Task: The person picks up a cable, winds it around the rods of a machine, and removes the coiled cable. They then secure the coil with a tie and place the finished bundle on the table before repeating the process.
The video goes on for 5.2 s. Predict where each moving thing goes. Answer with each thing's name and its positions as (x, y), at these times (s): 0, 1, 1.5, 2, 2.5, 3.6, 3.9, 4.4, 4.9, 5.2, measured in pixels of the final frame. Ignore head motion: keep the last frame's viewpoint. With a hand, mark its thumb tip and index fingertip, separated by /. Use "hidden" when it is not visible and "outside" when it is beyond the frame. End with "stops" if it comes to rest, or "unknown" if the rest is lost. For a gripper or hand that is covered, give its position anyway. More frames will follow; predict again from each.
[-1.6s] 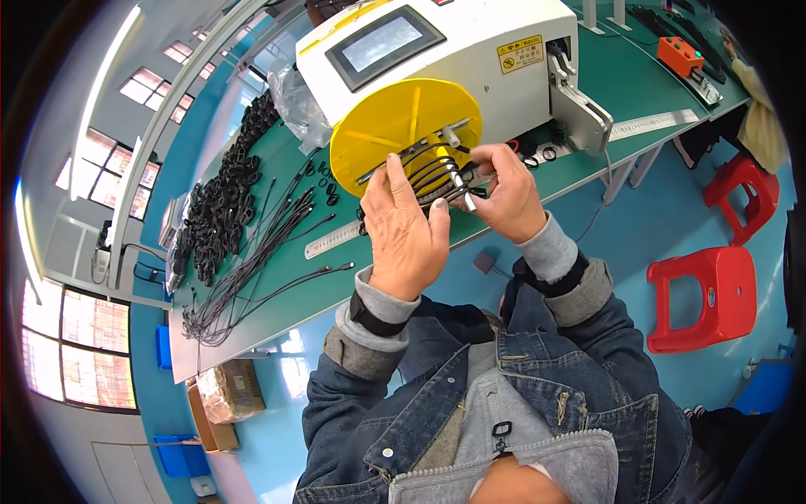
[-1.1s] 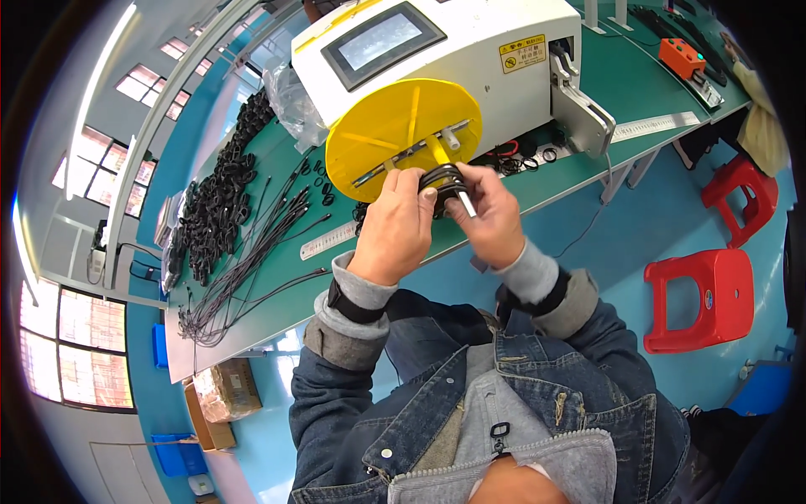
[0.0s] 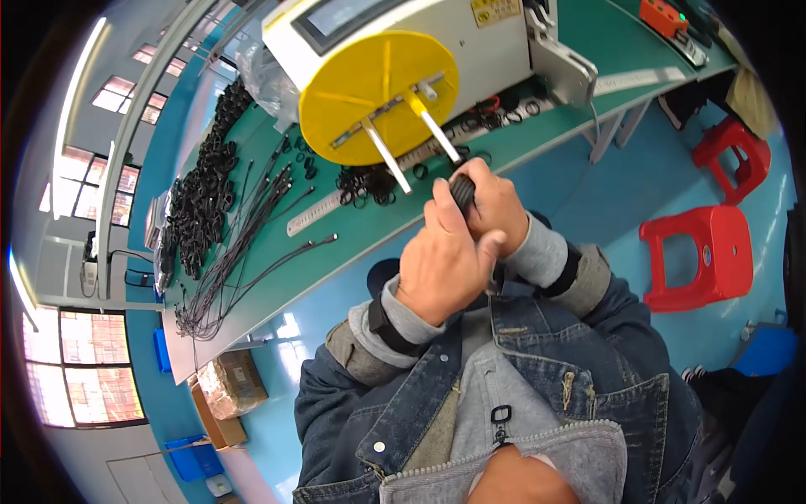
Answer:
black cable: (462, 193) (456, 244) (440, 235) (434, 234) (430, 235) (453, 242) (465, 236) (463, 262) (261, 252) hidden
black elastic tie: (462, 151) (462, 151) (492, 157) (450, 228) (463, 237) (456, 227) hidden hidden hidden hidden
left hand: (502, 239)/(444, 187) (470, 269)/(464, 270) (452, 235)/(461, 239) (457, 240)/(458, 237) (453, 234)/(454, 234) (467, 253)/(455, 243) (467, 243)/(447, 206) (457, 260)/(447, 231) (278, 250)/(284, 253) (239, 243)/(234, 234)
right hand: (453, 195)/(466, 176) (454, 248)/(449, 231) (490, 153)/(492, 140) (460, 230)/(460, 239) (468, 232)/(468, 241) (471, 250)/(460, 222) (468, 254)/(461, 223) (460, 265)/(454, 251) (472, 242)/(469, 245) (486, 239)/(484, 243)

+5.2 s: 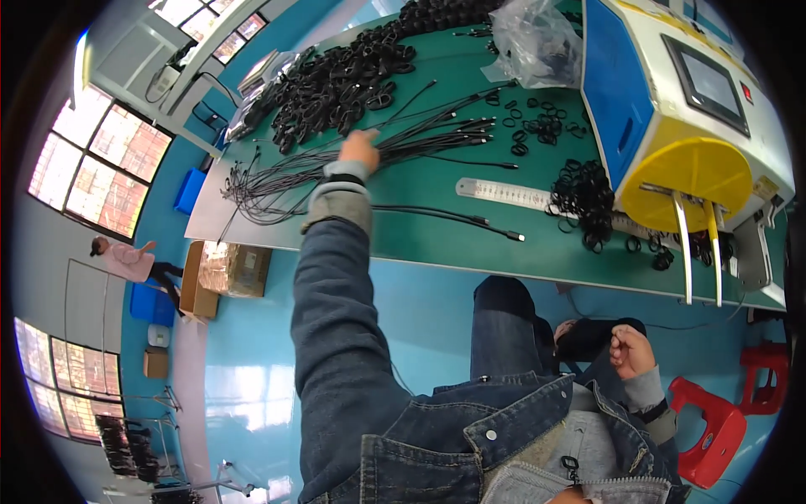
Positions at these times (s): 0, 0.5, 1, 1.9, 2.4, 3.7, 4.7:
black cable: (422, 113) (345, 128) (448, 293) (662, 201) (661, 196) (707, 237) (684, 235)
left hand: (374, 147)/(374, 133) (333, 137)/(334, 131) (503, 304)/(516, 290) (673, 218)/(672, 207) (662, 208)/(658, 198) (707, 265)/(715, 253) (685, 266)/(685, 202)
right hand: (620, 331)/(616, 332) (624, 326)/(621, 327) (641, 362)/(646, 330) (705, 234)/(711, 233) (698, 253)/(701, 257) (698, 296)/(699, 298) (684, 262)/(708, 213)

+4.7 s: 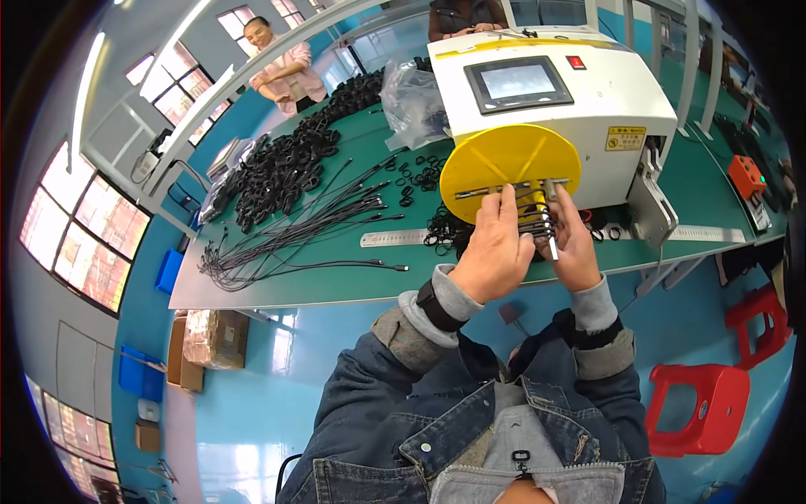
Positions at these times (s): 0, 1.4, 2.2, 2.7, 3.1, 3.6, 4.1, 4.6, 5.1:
black cable: (534, 217) (569, 264) (504, 333) (494, 324) (492, 328) (498, 346) stops
left hand: (525, 238)/(506, 188) (556, 287)/(548, 269) (508, 351)/(510, 330) (502, 336)/(497, 333) (515, 332)/(511, 339) (506, 371)/(500, 366) (509, 378)/(510, 366) (514, 375)/(516, 358) (512, 376)/(516, 361)
right hand: (535, 238)/(554, 188) (567, 275)/(573, 254) (505, 333)/(511, 318) (501, 325)/(515, 315) (500, 326)/(509, 318) (503, 342)/(511, 335) stops

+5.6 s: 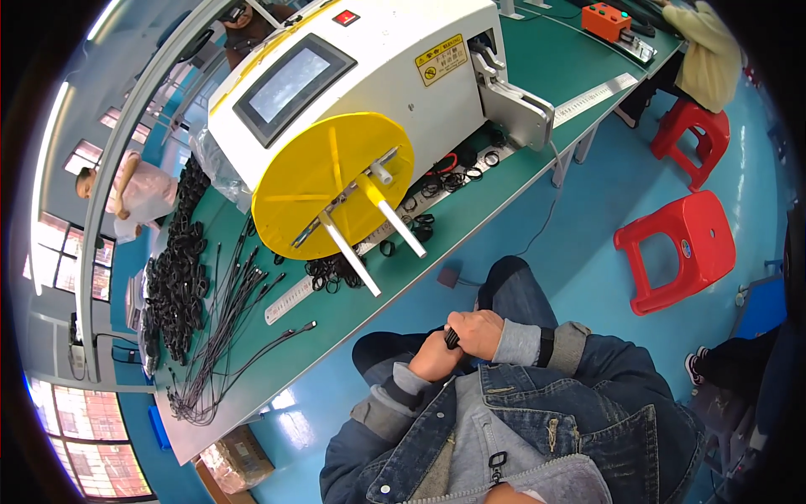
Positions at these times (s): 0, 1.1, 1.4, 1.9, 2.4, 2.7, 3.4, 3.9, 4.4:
black cable: (451, 338) (434, 312) (417, 296) (403, 327) (421, 325) (435, 333) (415, 340) (426, 330) hidden
black elastic tie: (491, 159) (492, 160) (437, 278) (435, 351) (417, 327) hidden hidden hidden hidden
left hand: (467, 349)/(464, 345) (460, 316)/(457, 322) (441, 296)/(440, 298) (422, 323)/(424, 324) (448, 333)/(439, 327) (453, 341)/(447, 329) (386, 322)/(423, 313) (454, 341)/(447, 317) (456, 330)/(447, 313)
right hand: (452, 334)/(456, 324) (491, 155)/(492, 153) (447, 268)/(448, 267) (451, 347)/(446, 348) (440, 335)/(404, 303) (442, 357)/(425, 327) (416, 318)/(404, 307) (412, 352)/(429, 323) (423, 322)/(437, 315)

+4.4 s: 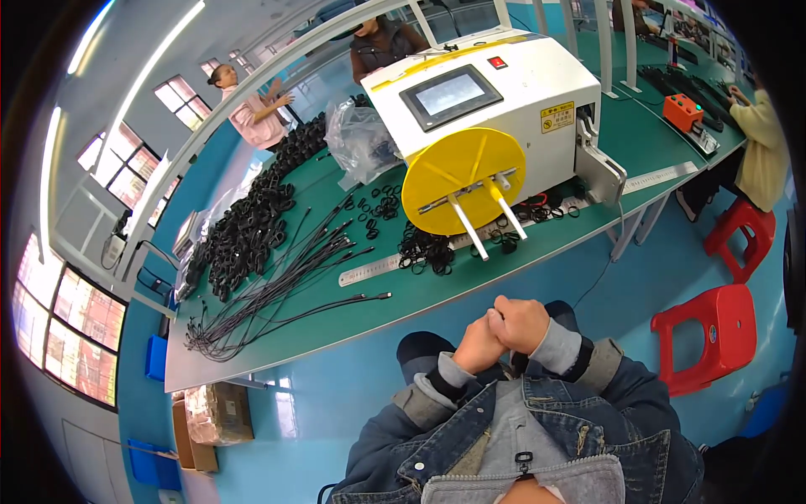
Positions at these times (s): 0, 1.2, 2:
left hand: (510, 336)/(505, 321) (510, 342)/(510, 334) (342, 318)/(334, 302)
right hand: (491, 314)/(503, 313) (492, 321)/(506, 319) (505, 345)/(515, 343)

